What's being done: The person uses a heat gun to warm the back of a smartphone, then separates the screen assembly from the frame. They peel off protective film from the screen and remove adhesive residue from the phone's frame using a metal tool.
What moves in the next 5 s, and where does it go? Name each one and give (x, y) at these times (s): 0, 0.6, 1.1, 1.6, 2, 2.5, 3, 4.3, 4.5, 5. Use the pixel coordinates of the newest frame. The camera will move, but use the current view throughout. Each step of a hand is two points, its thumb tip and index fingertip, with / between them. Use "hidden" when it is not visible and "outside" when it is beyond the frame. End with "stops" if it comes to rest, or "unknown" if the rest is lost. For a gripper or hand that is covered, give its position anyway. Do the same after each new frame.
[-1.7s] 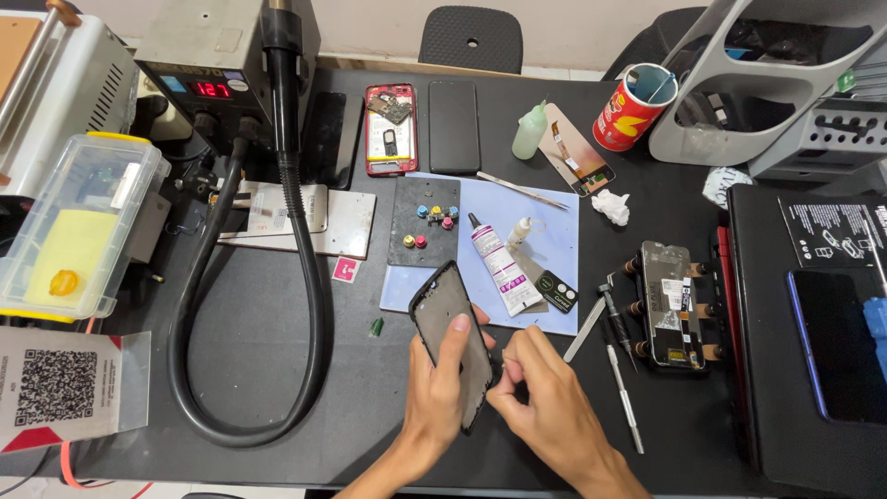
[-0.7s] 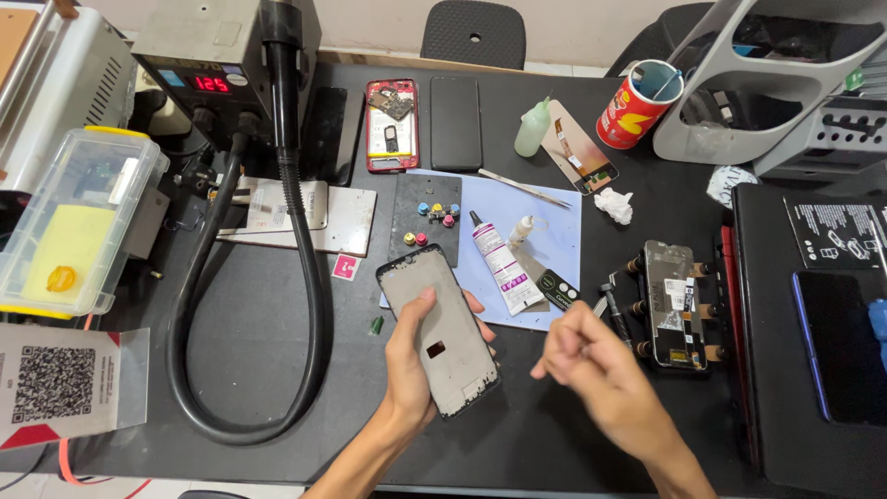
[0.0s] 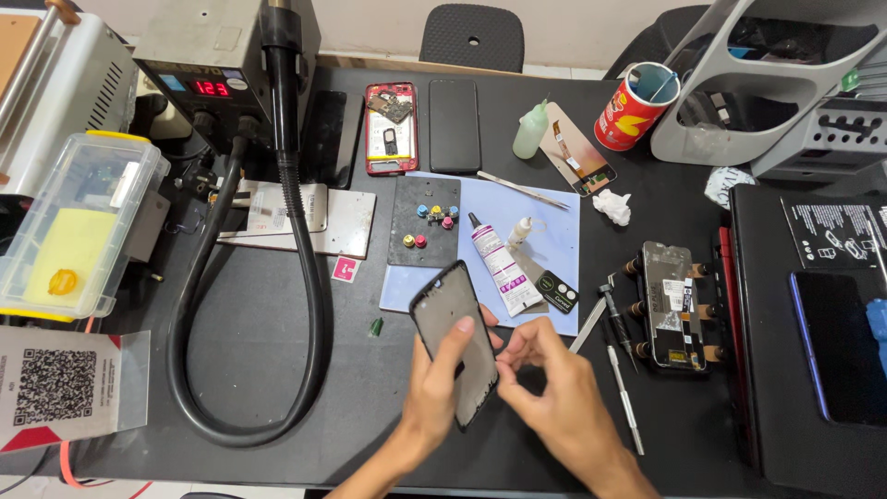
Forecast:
smartphone frame with grey metal plate: (455, 345) (477, 346) (458, 343) (443, 339) (439, 334) (444, 337) (444, 334) (467, 354) (466, 352) (455, 344)
left hand: (461, 321)/(482, 319) (496, 330)/(498, 348) (456, 309)/(487, 325) (435, 304)/(471, 316) (427, 296)/(469, 308) (428, 294)/(481, 314) (423, 292)/(480, 305) (478, 336)/(498, 331) (474, 334)/(495, 331) (444, 310)/(485, 320)
right hand: (498, 373)/(515, 354) (490, 392)/(499, 363) (497, 382)/(514, 370) (499, 381)/(514, 366) (521, 370)/(547, 363) (549, 361)/(559, 358) (511, 358)/(512, 327) (506, 365)/(526, 357) (507, 371)/(527, 362) (515, 352)/(529, 342)

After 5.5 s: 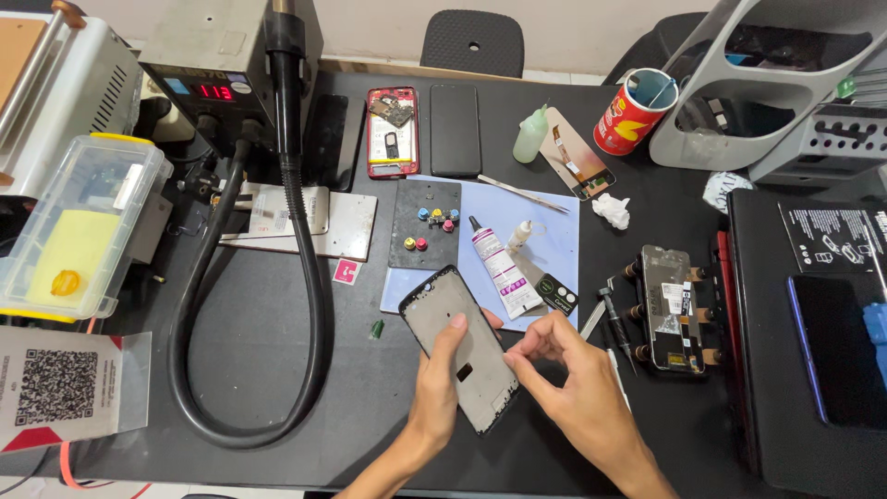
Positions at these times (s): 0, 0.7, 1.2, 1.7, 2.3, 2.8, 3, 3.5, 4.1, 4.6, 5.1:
smartphone frame with grey metal plate: (460, 348) (484, 367) (490, 369) (495, 372) (488, 380) (493, 397) (500, 405) (503, 411) (513, 393) (500, 370) (479, 402)
left hand: (453, 320)/(487, 324) (485, 348)/(529, 328) (496, 366)/(526, 321) (505, 377)/(522, 351) (485, 374)/(542, 341) (490, 388)/(558, 369) (495, 400)/(567, 389) (500, 411)/(562, 406) (522, 388)/(541, 373) (505, 363)/(505, 340) (482, 398)/(473, 363)
right hand: (513, 360)/(527, 349) (546, 344)/(552, 329) (531, 353)/(536, 335) (528, 351)/(531, 334) (563, 333)/(568, 323) (563, 332)/(564, 320) (559, 334)/(560, 319) (554, 339)/(560, 320) (571, 322)/(566, 309) (631, 311)/(625, 302) (613, 394)/(625, 376)

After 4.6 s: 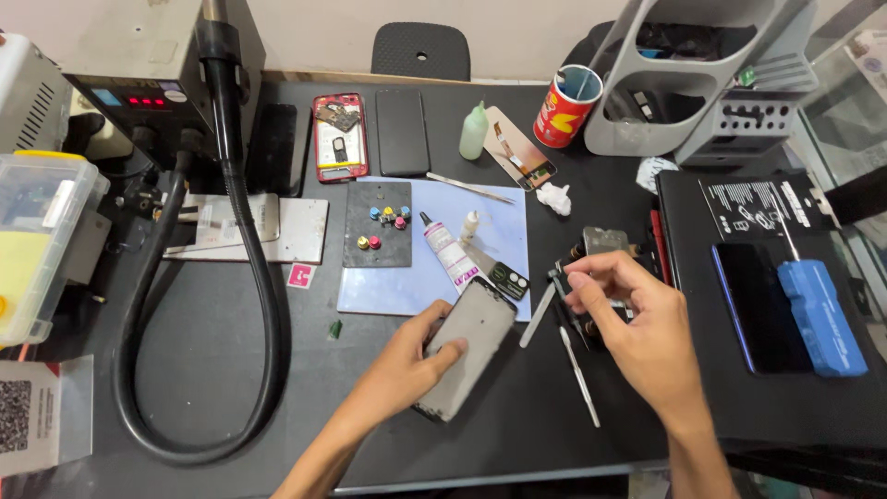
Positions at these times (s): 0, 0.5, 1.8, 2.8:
smartphone frame with grey metal plate: (463, 351) (447, 385) (427, 352) (413, 338)
silver metal craft knife: (578, 374) (577, 371) (539, 428) (496, 404)
left hand: (467, 342)/(467, 322) (449, 380)/(440, 349) (418, 349)/(405, 337) (416, 341)/(387, 323)
right hand: (576, 280)/(571, 273) (571, 364)/(580, 346) (509, 400)/(508, 389) (468, 383)/(475, 368)

